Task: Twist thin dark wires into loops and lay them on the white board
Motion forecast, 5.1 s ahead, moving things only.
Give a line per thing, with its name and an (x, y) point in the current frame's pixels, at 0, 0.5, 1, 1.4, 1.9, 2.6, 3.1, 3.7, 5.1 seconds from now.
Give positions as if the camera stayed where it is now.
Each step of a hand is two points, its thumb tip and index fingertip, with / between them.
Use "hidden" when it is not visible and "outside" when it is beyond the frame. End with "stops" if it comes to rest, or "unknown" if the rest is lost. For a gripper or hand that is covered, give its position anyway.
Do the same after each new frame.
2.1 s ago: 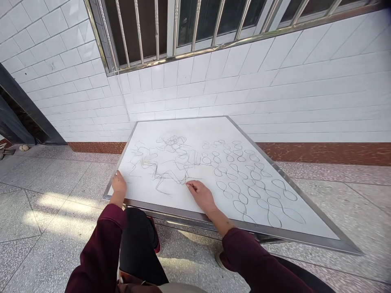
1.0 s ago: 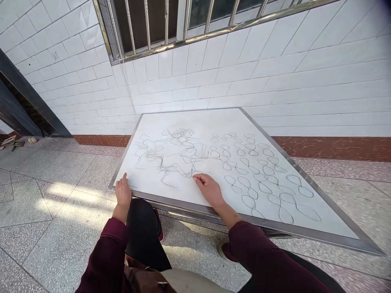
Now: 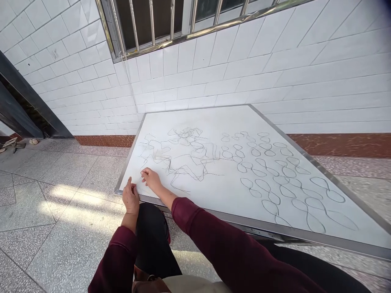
thin dark wire: (142, 172) (165, 201) (189, 234) (201, 237) (201, 238) (217, 249) (210, 246) (211, 247) (205, 241)
left hand: (134, 186)/(130, 178) (159, 201)/(158, 189) (202, 253)/(192, 219) (214, 267)/(191, 213) (215, 271)/(186, 211) (226, 264)/(187, 211) (214, 257)/(219, 245) (212, 253)/(221, 235) (207, 248)/(206, 219)
right hand: (142, 172)/(141, 175) (173, 201)/(170, 203) (207, 247)/(194, 241) (221, 245)/(210, 249) (216, 242)/(209, 247) (227, 254)/(217, 259) (226, 266)/(223, 274) (223, 255)/(221, 264) (222, 246)/(214, 250)

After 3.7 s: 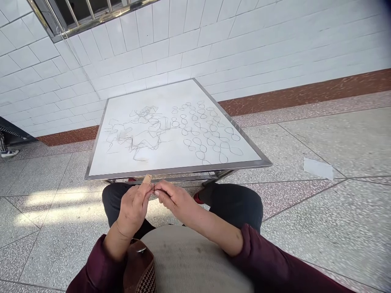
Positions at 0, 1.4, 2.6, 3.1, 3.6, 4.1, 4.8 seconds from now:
thin dark wire: (153, 190) (150, 188) (146, 190) (146, 192) (146, 193) (140, 205) (150, 190)
left hand: (150, 192)/(151, 177) (147, 191)/(143, 171) (140, 190)/(139, 174) (138, 189)/(138, 174) (138, 192)/(139, 178) (135, 197)/(132, 189) (144, 196)/(131, 178)
right hand: (157, 191)/(156, 197) (156, 186)/(153, 190) (154, 189)/(151, 193) (152, 190)/(152, 197) (156, 197)/(152, 201) (149, 221)/(140, 219) (154, 190)/(160, 191)

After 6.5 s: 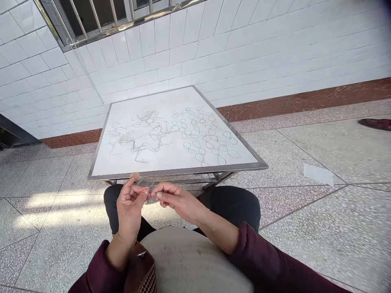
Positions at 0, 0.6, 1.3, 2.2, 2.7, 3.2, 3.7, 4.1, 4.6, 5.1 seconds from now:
left hand: (147, 190)/(137, 174) (155, 195)/(146, 177) (150, 191)/(144, 180) (156, 193)/(147, 179) (157, 194)/(149, 179) (159, 200)/(152, 178) (161, 200)/(152, 178) (155, 193)/(142, 173) (154, 192)/(143, 173) (157, 193)/(141, 174)
right hand: (156, 193)/(155, 196) (156, 194)/(161, 193) (156, 196)/(156, 196) (161, 188)/(155, 189) (160, 189)/(150, 189) (161, 191)/(153, 194) (157, 189)/(154, 195) (152, 188)/(153, 181) (150, 190)/(150, 182) (157, 182)/(154, 182)

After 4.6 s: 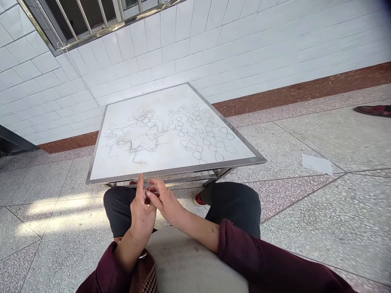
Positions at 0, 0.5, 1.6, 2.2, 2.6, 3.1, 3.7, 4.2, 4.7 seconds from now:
thin dark wire: (148, 189) (151, 191) (152, 195) (152, 198) (151, 196) (151, 191) (153, 194) (147, 187) (146, 187)
left hand: (152, 193)/(140, 175) (155, 195)/(138, 176) (159, 203)/(147, 181) (155, 199)/(143, 179) (156, 198)/(150, 183) (151, 197)/(147, 184) (150, 196)/(145, 185) (146, 195)/(133, 180) (146, 194)/(136, 180)
right hand: (148, 192)/(148, 184) (154, 183)/(151, 184) (157, 190)/(155, 195) (154, 195)/(152, 196) (154, 195)/(153, 195) (156, 189)/(153, 190) (156, 192)/(158, 194) (156, 194)/(152, 193) (153, 191)/(150, 193)

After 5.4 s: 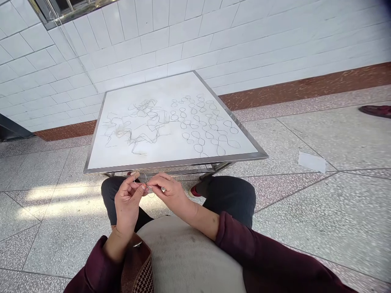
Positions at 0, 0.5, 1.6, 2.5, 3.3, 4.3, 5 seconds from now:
left hand: (144, 185)/(137, 175) (144, 185)/(137, 174) (140, 183)/(131, 172) (146, 186)/(136, 173) (144, 184)/(142, 176) (148, 186)/(146, 177) (149, 187)/(147, 175)

